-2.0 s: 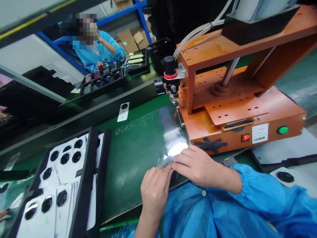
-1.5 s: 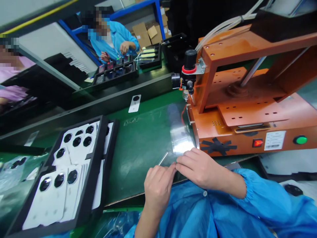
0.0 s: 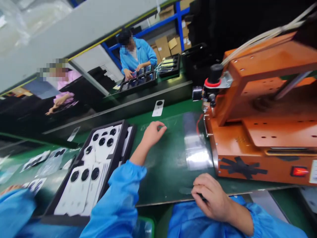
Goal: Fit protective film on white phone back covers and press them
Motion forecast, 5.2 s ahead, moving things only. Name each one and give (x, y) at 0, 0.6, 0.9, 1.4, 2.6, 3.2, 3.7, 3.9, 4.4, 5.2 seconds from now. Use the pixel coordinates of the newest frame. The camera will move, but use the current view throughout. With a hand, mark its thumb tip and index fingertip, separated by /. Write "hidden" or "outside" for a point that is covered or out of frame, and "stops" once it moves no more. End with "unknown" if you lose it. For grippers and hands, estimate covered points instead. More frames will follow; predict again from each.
white phone back cover: (158, 108) (162, 106) (161, 126) (177, 179) (175, 180) (177, 180) stops
left hand: (165, 129)/(165, 128) (161, 106)/(157, 105) (152, 131)/(152, 125) (179, 205)/(164, 183) (190, 205)/(179, 187) stops
right hand: (198, 194)/(194, 195) (201, 188)/(198, 189) (201, 188)/(199, 187) (198, 186)/(198, 186) (175, 161)/(175, 164) (175, 160)/(176, 164) (175, 160)/(176, 162) (175, 161)/(176, 164) (173, 165)/(174, 170) (175, 159)/(176, 163)

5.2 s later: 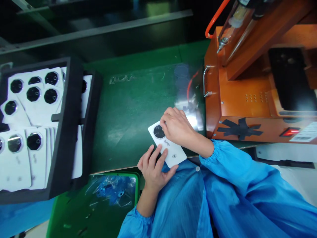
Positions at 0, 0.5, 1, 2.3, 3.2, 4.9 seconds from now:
white phone back cover: (167, 144) (167, 144) (215, 162) (270, 100) (267, 101) hidden
white phone back cover: (292, 79) (292, 79) (292, 79) (245, 177) (248, 159) hidden
left hand: (175, 163)/(166, 150) (175, 165)/(166, 151) (206, 147)/(215, 122) (228, 172)/(226, 179) (227, 157)/(229, 157) (129, 148)/(133, 140)
right hand: (164, 122)/(164, 126) (173, 132)/(165, 125) (254, 189)/(235, 181) (305, 102)/(286, 91) outside (223, 171)/(213, 167)

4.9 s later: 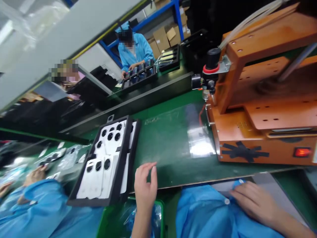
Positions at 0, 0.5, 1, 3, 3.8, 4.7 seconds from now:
white phone back cover: (88, 178) (88, 178) (88, 178) (82, 175) (183, 166) (183, 167)
left hand: (156, 168)/(158, 162) (188, 179)/(191, 168) (187, 163)/(185, 155) (84, 173)/(77, 180) (190, 190)/(178, 171) (191, 187)/(180, 172)
right hand: (243, 197)/(232, 193) (208, 179)/(204, 177) (207, 175)/(202, 172) (200, 170)/(198, 169) (180, 148)/(179, 151) (175, 150)/(177, 153)

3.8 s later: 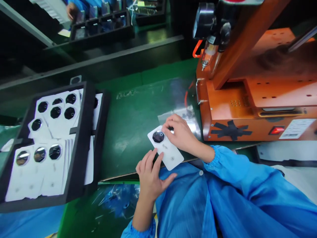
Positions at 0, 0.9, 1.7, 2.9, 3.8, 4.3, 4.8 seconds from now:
left hand: (173, 170)/(161, 154) (174, 167)/(163, 154) (173, 167)/(163, 155) (171, 171)/(162, 156) (157, 140)/(151, 138) (154, 138)/(153, 140) (154, 140)/(154, 140)
right hand: (164, 129)/(164, 132) (158, 131)/(160, 134) (160, 130)/(161, 134) (167, 130)/(165, 131) (164, 148)/(169, 141) (163, 147)/(168, 140) (162, 134)/(163, 136)

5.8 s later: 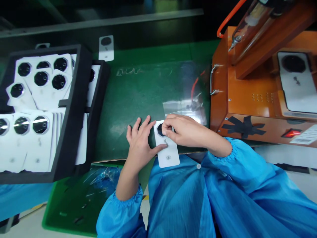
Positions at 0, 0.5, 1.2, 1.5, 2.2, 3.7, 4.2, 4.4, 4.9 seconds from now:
white phone back cover: (298, 83) (298, 83) (298, 83) (298, 83) (298, 83) outside outside (289, 190) (275, 177)
white phone back cover: (166, 143) (167, 144) (167, 143) (168, 142) outside outside outside outside outside
right hand: (167, 130)/(166, 134) (166, 124)/(167, 126) (167, 122)/(168, 124) (168, 122)/(169, 118) (295, 199)/(274, 185) outside outside outside/(305, 95) outside/(301, 98)

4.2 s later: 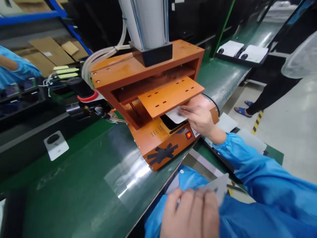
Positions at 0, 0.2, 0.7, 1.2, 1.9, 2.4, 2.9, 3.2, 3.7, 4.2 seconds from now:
white phone back cover: (211, 190) (192, 181) (187, 175) (189, 171) (181, 171) (213, 188) (236, 156) (234, 156) (224, 152) (224, 152)
white phone back cover: (176, 116) (170, 119) (170, 120) (179, 122) (179, 122) (179, 122) (179, 122) (179, 122) hidden hidden
white phone back cover: (56, 145) (56, 145) (56, 145) (56, 145) (56, 145) (56, 145) (56, 145) (56, 145) (56, 145) (86, 125)
left hand: (208, 199)/(211, 194) (188, 185)/(192, 186) (183, 180)/(186, 180) (181, 174)/(181, 176) (174, 176)/(175, 180) (202, 202)/(210, 195) (206, 200)/(208, 193) (193, 206)/(196, 198) (89, 140)/(86, 139) (89, 122)/(84, 124)
right hand: (190, 116)/(180, 113) (180, 116)/(172, 115) (183, 120)/(171, 117) (213, 130)/(211, 120) (217, 131)/(210, 121) (207, 163)/(200, 176) (236, 159)/(234, 157) (231, 157)/(230, 147) (225, 155)/(222, 149) (218, 153)/(216, 151)

